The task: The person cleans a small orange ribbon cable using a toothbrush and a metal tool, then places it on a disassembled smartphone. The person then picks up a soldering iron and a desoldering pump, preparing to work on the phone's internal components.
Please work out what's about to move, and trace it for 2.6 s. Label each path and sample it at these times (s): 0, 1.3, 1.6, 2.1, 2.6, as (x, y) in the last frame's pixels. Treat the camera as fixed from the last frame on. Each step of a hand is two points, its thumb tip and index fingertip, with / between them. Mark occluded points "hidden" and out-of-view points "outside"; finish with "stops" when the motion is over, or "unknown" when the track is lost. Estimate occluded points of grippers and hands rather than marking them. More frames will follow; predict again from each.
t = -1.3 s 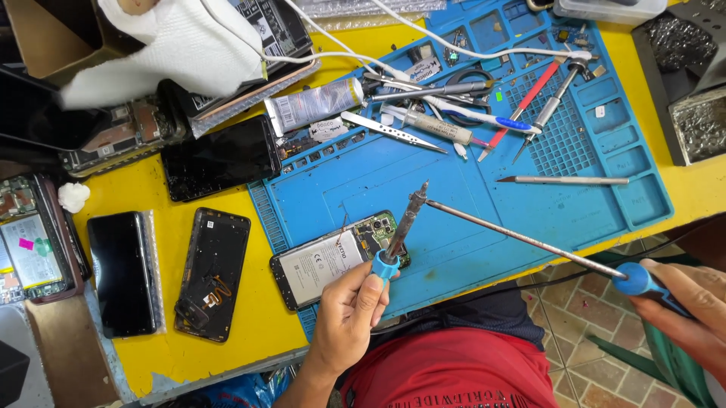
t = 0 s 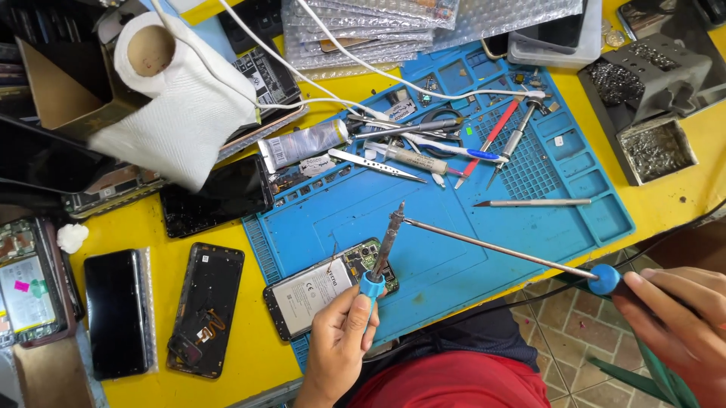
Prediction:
soldering iron with light blue handle: (378, 270) (369, 268) (375, 270) (374, 272) (363, 291)
long screwdriver with blue and black handle: (533, 260) (422, 235) (407, 236) (510, 134) hidden
left hand: (365, 297)/(387, 305) (358, 291)/(380, 288) (362, 296)/(385, 296) (362, 296)/(386, 297) (352, 317)/(365, 333)
right hand: (620, 309)/(632, 273) (447, 135)/(443, 124) (461, 282)/(456, 242) (558, 194)/(561, 156) (426, 139)/(421, 139)

